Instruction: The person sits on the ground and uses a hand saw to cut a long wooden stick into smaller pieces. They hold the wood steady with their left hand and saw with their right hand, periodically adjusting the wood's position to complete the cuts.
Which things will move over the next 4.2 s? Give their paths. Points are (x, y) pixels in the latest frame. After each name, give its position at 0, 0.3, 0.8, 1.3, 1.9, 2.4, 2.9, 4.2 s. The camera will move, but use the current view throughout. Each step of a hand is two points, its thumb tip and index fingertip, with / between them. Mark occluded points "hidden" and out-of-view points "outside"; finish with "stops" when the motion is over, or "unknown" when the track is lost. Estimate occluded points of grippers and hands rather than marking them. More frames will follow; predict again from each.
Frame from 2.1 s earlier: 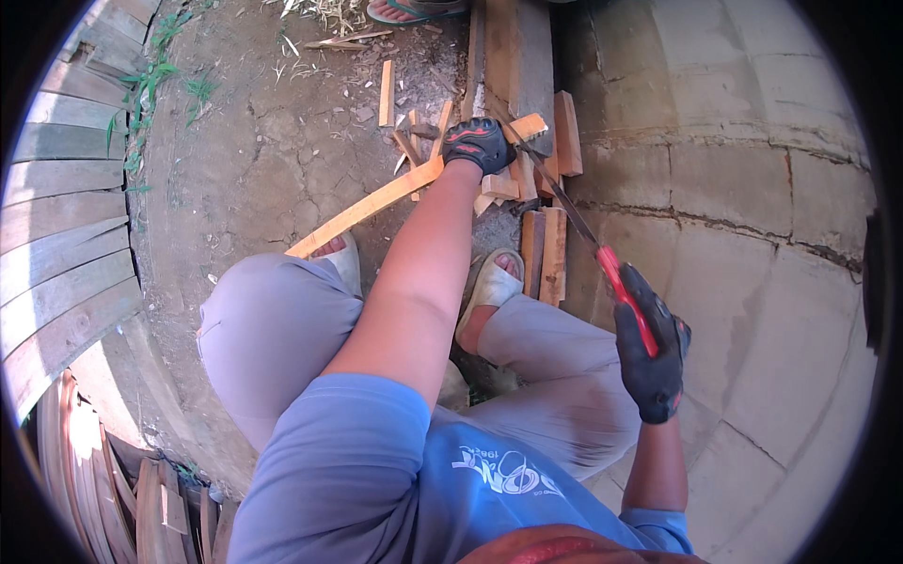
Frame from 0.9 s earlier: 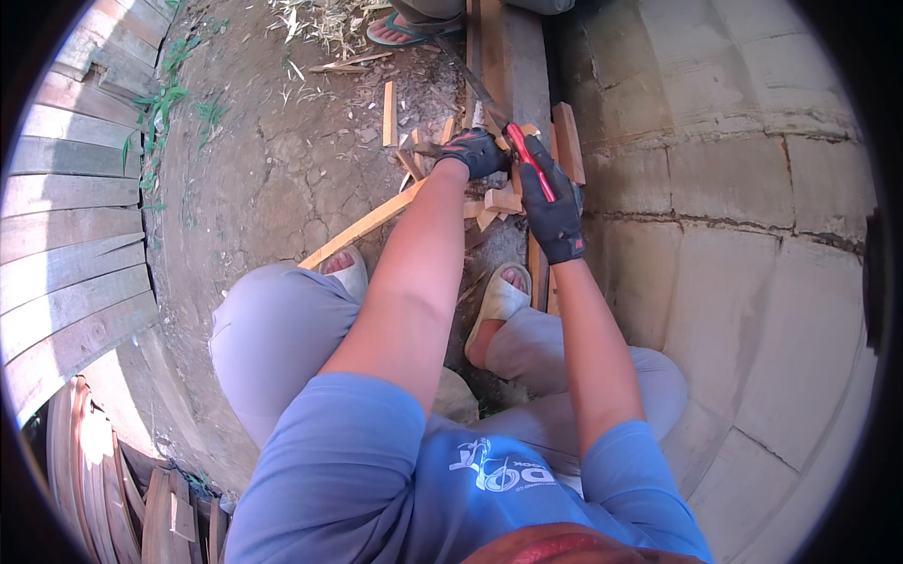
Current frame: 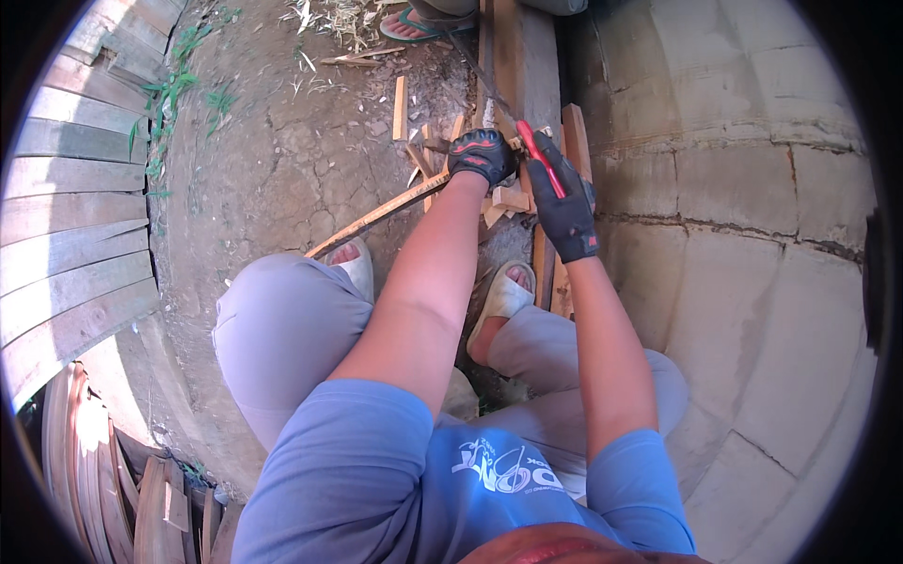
red-handled hand saw: (511, 113) (563, 204) (516, 130) (503, 102) (585, 245) (500, 104) (495, 101) (576, 214)
right hand: (536, 166)/(539, 137) (608, 278)/(609, 246) (554, 168)/(554, 146) (521, 150)/(526, 125) (614, 327)/(622, 290) (512, 134)/(516, 115) (519, 149)/(523, 122) (629, 287)/(632, 248)

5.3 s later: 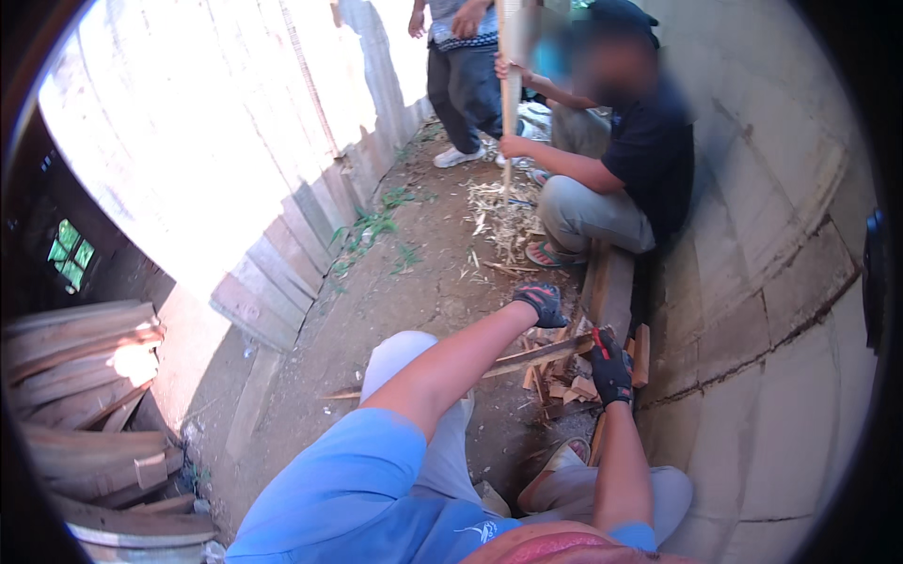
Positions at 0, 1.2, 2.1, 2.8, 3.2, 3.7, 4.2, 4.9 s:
red-handled hand saw: (594, 333) (572, 323) (588, 359) (593, 354) (602, 353) (597, 346) (598, 348) (640, 382)
long curved wooden stick: (505, 365) (376, 387) (503, 378) (504, 371) (503, 376) (497, 370) (499, 374) (556, 353)
left hand: (564, 324)/(551, 297) (563, 328)/(569, 309) (577, 361)/(576, 344) (594, 366)/(587, 344) (594, 361)/(589, 350) (593, 362)/(589, 348) (593, 365)/(594, 349) (613, 386)/(618, 379)
right hand: (597, 349)/(603, 337) (558, 322)/(558, 310) (577, 396)/(574, 375) (582, 387)/(582, 370) (594, 382)/(597, 365) (590, 367)/(592, 355) (589, 374)/(594, 359) (629, 387)/(638, 371)

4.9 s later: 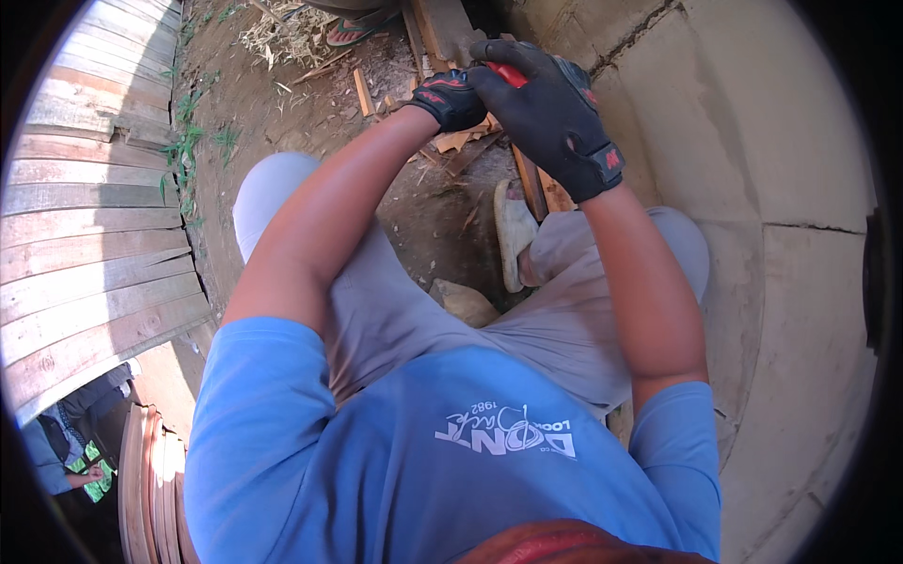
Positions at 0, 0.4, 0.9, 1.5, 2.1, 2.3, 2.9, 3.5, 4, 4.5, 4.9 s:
red-handled hand saw: (494, 65) (522, 44) (510, 7) hidden (759, 403) (769, 409) (834, 348) (823, 350) (824, 362) (824, 353) (827, 353)
long curved wooden stick: (402, 107) (404, 106) (416, 92) (350, 98) (189, 102) (82, 236) (83, 385) (68, 377) (63, 343) (67, 334) (68, 328)
left hand: (488, 100)/(491, 91) (496, 90)/(496, 69) (493, 59)/(480, 35) (459, 19)/outside outside (43, 136)/(45, 150) unknown
right hand: (480, 76)/(484, 54) (519, 58)/(513, 33) (535, 62)/(522, 30) unknown

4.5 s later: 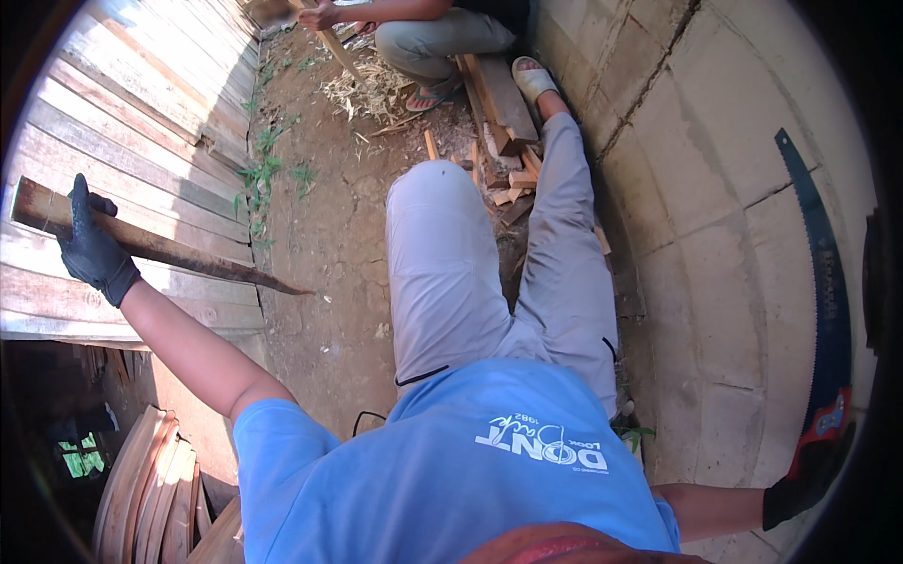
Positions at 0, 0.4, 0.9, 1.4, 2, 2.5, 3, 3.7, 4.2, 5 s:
red-handled hand saw: (830, 310) (833, 310) (830, 310) (832, 304) (830, 297) (824, 316) (765, 298) (672, 157) (571, 86) (548, 143)
long curved wooden stick: (158, 250) (157, 248) (158, 249) (157, 261) (156, 275) (182, 202) (360, 107) (424, 153) (432, 191) (441, 205)
left hand: (83, 179)/(97, 193) (85, 180)/(93, 191) (85, 181)/(89, 187) (82, 194)/(96, 207) (74, 221)/(80, 212) (138, 107)/(144, 127) (412, 21)/(382, 11) (499, 113)/(473, 96) (496, 151)/(475, 144) (501, 156)/(490, 150)

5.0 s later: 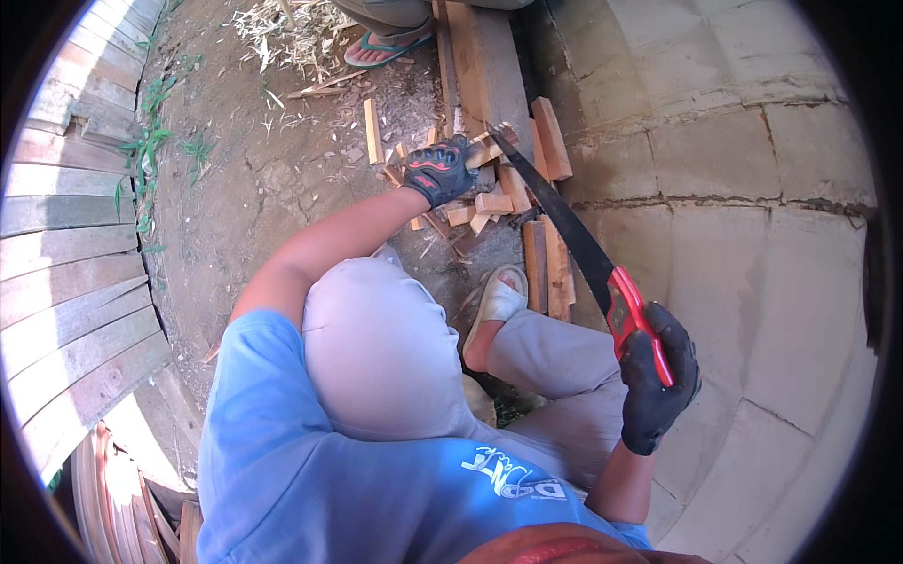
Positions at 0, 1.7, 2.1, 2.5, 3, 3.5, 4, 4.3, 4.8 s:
red-handled hand saw: (586, 254) (561, 221) (544, 197) (537, 203) (541, 207) (538, 233) (534, 216) (536, 218) (516, 182)
long curved wooden stick: (381, 228) (386, 228) (382, 219) (386, 216) (385, 210) (383, 209) (380, 206) (381, 220) (383, 219)
right hand: (639, 337)/(654, 313) (610, 299)/(623, 258) (587, 249)/(595, 211) (564, 266)/(573, 225) (565, 275)/(573, 238) (562, 302)/(570, 269) (550, 309)/(567, 257) (566, 289)/(577, 248) (548, 238)/(552, 200)

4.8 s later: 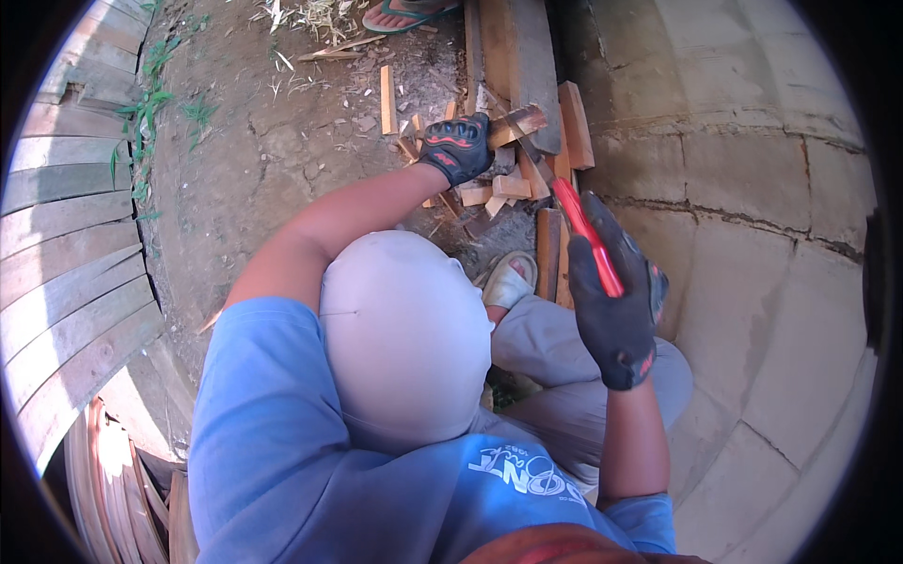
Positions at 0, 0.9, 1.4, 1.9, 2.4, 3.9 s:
red-handled hand saw: (550, 176) (517, 128) (525, 132) (590, 221) (566, 187) (599, 256)
right hand: (578, 242)/(586, 202) (540, 179)/(546, 151) (558, 196)/(562, 167) (638, 310)/(647, 269) (614, 249)/(615, 209) (646, 365)/(656, 328)

